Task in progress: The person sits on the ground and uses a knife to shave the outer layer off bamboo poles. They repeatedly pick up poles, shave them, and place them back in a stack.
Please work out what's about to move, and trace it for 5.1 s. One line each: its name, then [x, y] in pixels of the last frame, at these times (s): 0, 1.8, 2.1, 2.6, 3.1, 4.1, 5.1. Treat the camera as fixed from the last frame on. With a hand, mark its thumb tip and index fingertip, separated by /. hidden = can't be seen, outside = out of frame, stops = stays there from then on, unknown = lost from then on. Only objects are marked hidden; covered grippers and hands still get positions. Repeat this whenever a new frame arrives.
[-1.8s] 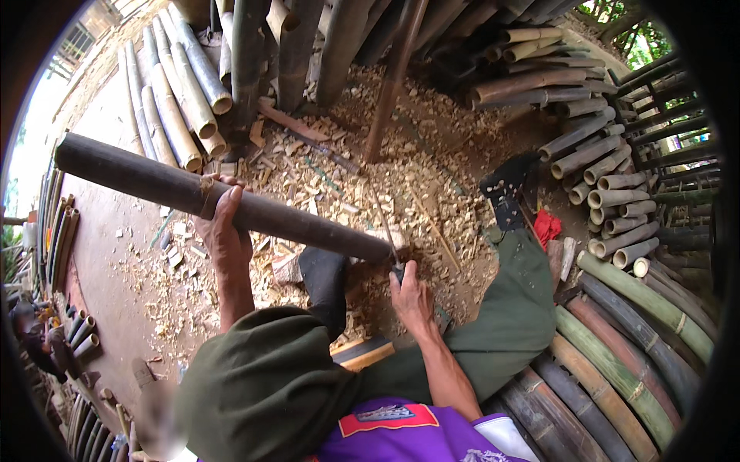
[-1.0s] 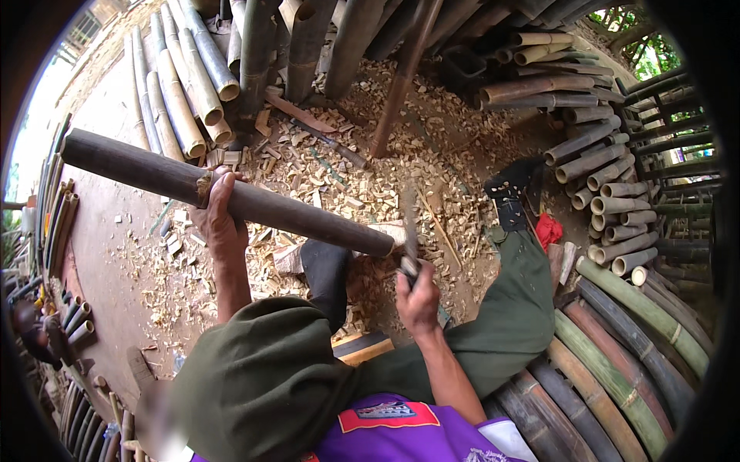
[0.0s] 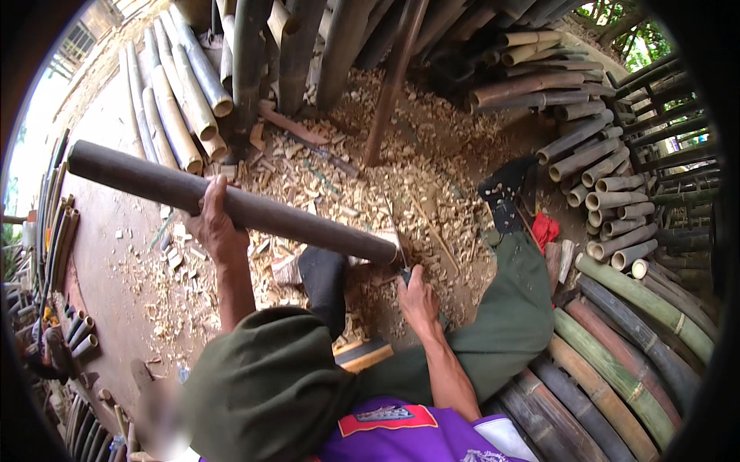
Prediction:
dark bamboo pole: [235, 206] [231, 213] [222, 218] [223, 218] [225, 222] [228, 200] [305, 159]
knife with dark handle: [400, 247] [412, 246] [402, 226] [405, 222] [415, 216] [426, 234] [418, 186]
left hand: [220, 178]/[204, 180] [214, 194]/[200, 177] [197, 192]/[189, 190] [205, 196]/[197, 190] [204, 213]/[189, 187] [217, 188]/[201, 167] [295, 192]/[240, 125]
right hand: [399, 276]/[411, 274] [402, 274]/[415, 269] [402, 272]/[416, 271] [400, 270]/[413, 271] [408, 270]/[421, 269] [415, 276]/[422, 275] [420, 268]/[435, 251]

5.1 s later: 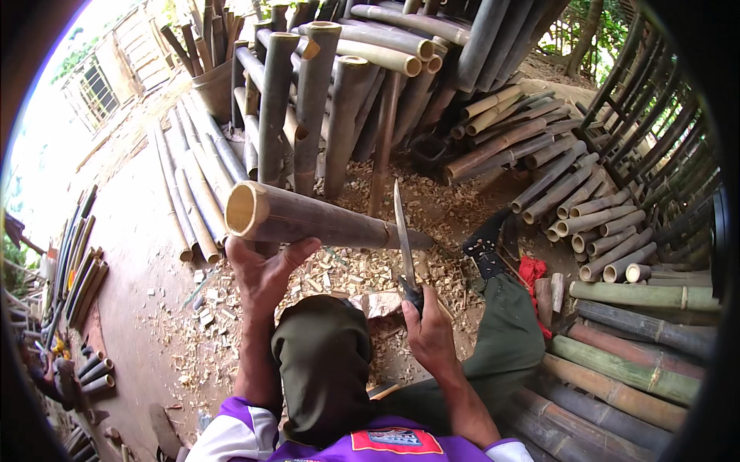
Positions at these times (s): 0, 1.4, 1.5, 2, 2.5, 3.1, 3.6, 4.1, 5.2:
dark bamboo pole: [318, 223] [372, 243] [370, 241] [323, 247] [387, 118] outside [379, 18] [390, 28] [390, 28]
knife with dark handle: [405, 248] [436, 248] [444, 257] [431, 303] [424, 307] stops
left hand: [314, 239]/[281, 204] [384, 274]/[347, 208] [374, 272]/[339, 206] [339, 238]/[321, 228] [400, 99]/[398, 105] [458, 336]/[459, 292] [384, 293]/[400, 254] [373, 281]/[389, 250] [371, 240]/[372, 233]
right hand: [407, 304]/[419, 291] [434, 289]/[446, 287] [435, 301]/[446, 300] [418, 327]/[435, 321] [466, 272]/[494, 230] [483, 59]/[492, 22] [402, 26]/[405, 13] [414, 30]/[414, 20] [512, 342]/[527, 315]

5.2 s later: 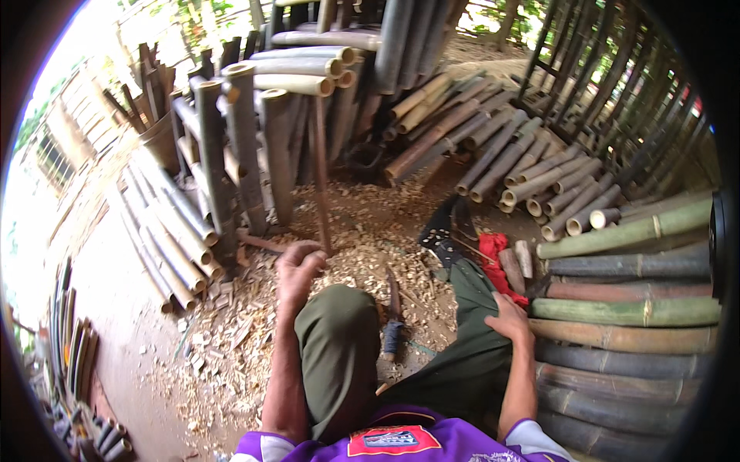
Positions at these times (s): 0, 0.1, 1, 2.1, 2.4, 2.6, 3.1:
left hand: [324, 255]/[324, 249] [331, 288]/[334, 287] [351, 332]/[342, 326] [338, 325]/[330, 315] [335, 328]/[328, 320] [337, 332]/[330, 326] [336, 324]/[333, 326]
right hand: [489, 320]/[498, 292] [495, 325]/[499, 295] [487, 335]/[502, 301] [455, 268]/[475, 251] [479, 192]/[495, 196] [483, 184]/[501, 182] [401, 166]/[421, 176]

